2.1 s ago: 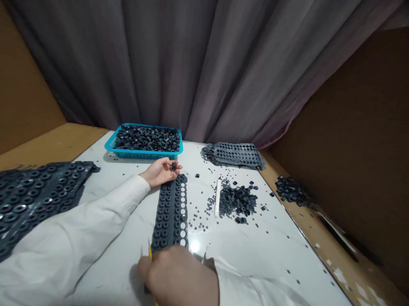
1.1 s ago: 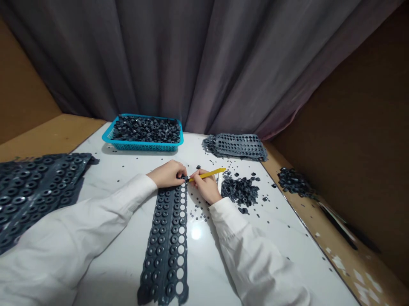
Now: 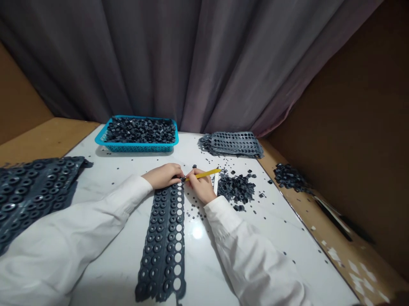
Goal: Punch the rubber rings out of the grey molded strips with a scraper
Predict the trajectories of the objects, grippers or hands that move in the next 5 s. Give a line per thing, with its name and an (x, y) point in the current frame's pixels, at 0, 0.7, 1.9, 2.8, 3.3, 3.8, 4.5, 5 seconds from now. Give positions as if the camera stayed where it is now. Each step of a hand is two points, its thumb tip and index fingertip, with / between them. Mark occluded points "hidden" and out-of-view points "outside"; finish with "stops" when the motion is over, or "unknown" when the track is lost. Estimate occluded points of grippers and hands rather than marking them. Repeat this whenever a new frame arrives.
narrow grey molded rubber strip: (166, 229) (165, 229) (167, 229) (167, 225) (167, 225) (167, 225) (167, 226) (169, 221)
left hand: (182, 180)/(183, 180) (183, 178)/(181, 182) (182, 179)/(185, 181) (181, 159)/(184, 163) (177, 158)/(181, 160) (175, 161)/(179, 158) (184, 173)/(186, 175) (184, 164)/(184, 165)
right hand: (191, 176)/(189, 180) (190, 176)/(188, 181) (190, 175)/(189, 181) (190, 175)/(188, 181) (196, 169)/(192, 170) (194, 171)/(191, 174) stops

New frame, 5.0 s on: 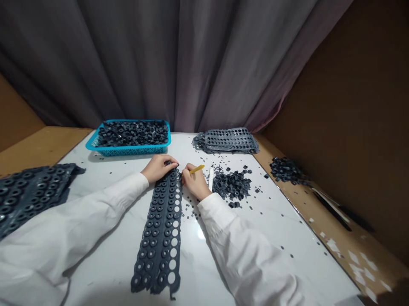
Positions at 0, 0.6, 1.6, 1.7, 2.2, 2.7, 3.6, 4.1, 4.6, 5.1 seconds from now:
yellow scraper: (195, 170) (198, 169) (199, 173) (201, 170) (200, 172) (198, 172) (195, 173) (225, 166) (209, 272) (207, 272)
narrow grey molded rubber strip: (162, 223) (162, 223) (162, 223) (162, 223) (163, 222) (163, 225) (163, 221) (163, 217) stops
left hand: (177, 165)/(178, 166) (178, 167)/(178, 168) (160, 125)/(164, 124) (158, 125)/(162, 122) (173, 171)/(178, 170) (174, 174)/(177, 173) (176, 171)/(176, 172) (166, 237)/(167, 233) (164, 279)/(171, 273) (165, 276)/(165, 274)
right hand: (185, 172)/(185, 176) (186, 170)/(186, 174) (191, 161)/(187, 163) (194, 160)/(190, 156) (187, 170)/(184, 174) (186, 171)/(183, 175) (185, 172)/(183, 178) (196, 164)/(195, 163) (180, 279)/(182, 283) (178, 279)/(180, 284)

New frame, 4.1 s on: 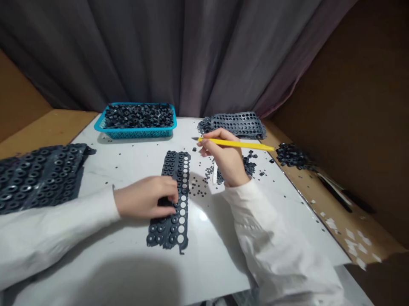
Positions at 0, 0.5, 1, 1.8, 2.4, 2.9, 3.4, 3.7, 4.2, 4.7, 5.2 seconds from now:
yellow scraper: (234, 144) (214, 237) (212, 237) (214, 233) (214, 234) (214, 225) (214, 222) (212, 223) (219, 215) (216, 216) (215, 218)
narrow grey molded rubber strip: (172, 192) (173, 190) (171, 192) (170, 196) (172, 192) (171, 196) (173, 192) (173, 195) (174, 200) (175, 195) (174, 201)
handful of black rubber rings: hidden hidden hidden (165, 214) (165, 209) (164, 204) (163, 206) (163, 208) (161, 210) (176, 212) (162, 189)
left hand: (176, 208)/(176, 205) (174, 241)/(180, 237) (175, 239)/(175, 238) (169, 221)/(176, 216) (176, 230)/(177, 235) (170, 217)/(176, 211) (176, 219)/(177, 225) (177, 215)/(178, 219) (172, 204)/(173, 201) (180, 218)/(183, 217) (179, 195)/(178, 196)
right hand: (204, 141)/(203, 141) (189, 241)/(190, 244) (187, 241)/(189, 245) (187, 233)/(189, 235) (188, 235)/(189, 239) (190, 225)/(190, 226) (189, 225)/(190, 226) (188, 225)/(190, 229) (194, 217)/(196, 217) (192, 218)/(193, 220) (191, 219)/(193, 222)

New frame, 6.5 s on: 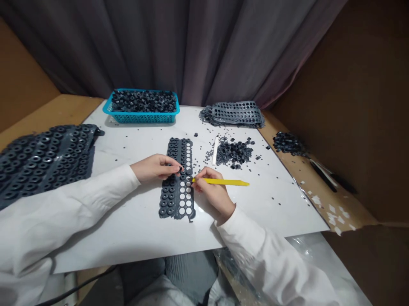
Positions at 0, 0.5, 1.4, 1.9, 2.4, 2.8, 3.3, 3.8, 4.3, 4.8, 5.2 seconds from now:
yellow scraper: (220, 182) (209, 200) (213, 203) (240, 160) (258, 160) (215, 177) (211, 175) (214, 173) (212, 177) (210, 178) (216, 166)
handful of black rubber rings: (171, 168) (173, 180) (173, 182) (160, 110) hidden hidden hidden hidden hidden hidden hidden
handful of black rubber rings: hidden hidden hidden hidden hidden hidden hidden hidden (179, 168) (177, 163) (176, 159)
left hand: (183, 170)/(182, 172) (187, 169)/(188, 178) (182, 173)/(185, 179) (168, 112)/(172, 114) (163, 98)/(162, 96) (186, 160)/(183, 158) (184, 180)/(180, 180) (180, 146)/(179, 150) (181, 172)/(186, 170) (188, 160)/(186, 163) (181, 162)/(187, 165)
right hand: (195, 178)/(197, 180) (185, 182)/(202, 178) (191, 176)/(204, 179) (230, 147)/(239, 148) (247, 141)/(242, 140) (196, 177)/(189, 179) (194, 175)/(191, 183) (195, 176)/(191, 179) (195, 174)/(190, 177) (194, 173)/(193, 181) (198, 165)/(194, 168)

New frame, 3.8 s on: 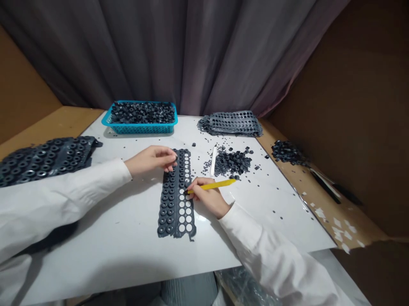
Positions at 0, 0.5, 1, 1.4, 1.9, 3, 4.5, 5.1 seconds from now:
yellow scraper: (212, 185) (211, 190) (208, 191) (214, 178) (210, 176) (211, 170) (210, 171) (218, 172)
handful of black rubber rings: hidden (177, 180) (175, 175) (173, 171) hidden hidden hidden (178, 166)
left hand: (177, 159)/(176, 162) (178, 184)/(184, 182) (185, 172)/(184, 175) (178, 174)/(185, 177) (185, 179)/(184, 182) (186, 174)/(184, 177) (184, 151)/(183, 152) (178, 162)/(187, 160)
right hand: (193, 188)/(188, 191) (193, 186)/(188, 189) (192, 186)/(191, 195) (195, 177)/(191, 180) (193, 176)/(192, 185) (193, 171)/(190, 177) (193, 172)/(191, 179) (200, 165)/(195, 168)

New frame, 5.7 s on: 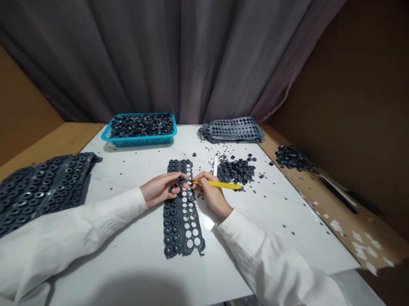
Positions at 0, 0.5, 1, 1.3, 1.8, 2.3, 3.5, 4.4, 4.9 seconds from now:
yellow scraper: (217, 184) (215, 180) (211, 180) (208, 177) (208, 175) (208, 175) (209, 174) (209, 170) (207, 168)
handful of black rubber rings: (176, 184) (171, 177) (171, 172) (176, 176) (182, 177) hidden hidden (181, 170) hidden
left hand: (181, 174)/(187, 177) (174, 165)/(173, 173) (182, 170)/(183, 171) (188, 174)/(190, 176) (186, 183)/(187, 180) (182, 183)/(181, 187) (184, 178)/(183, 182) (184, 174)/(187, 173) (185, 173)/(186, 175)
right hand: (198, 178)/(194, 181) (198, 178)/(198, 179) (195, 181)/(196, 183) (192, 180)/(195, 182) (192, 180)/(195, 181) (192, 181)/(195, 182) (193, 177)/(195, 178) (194, 172)/(195, 173) (191, 171)/(194, 172)

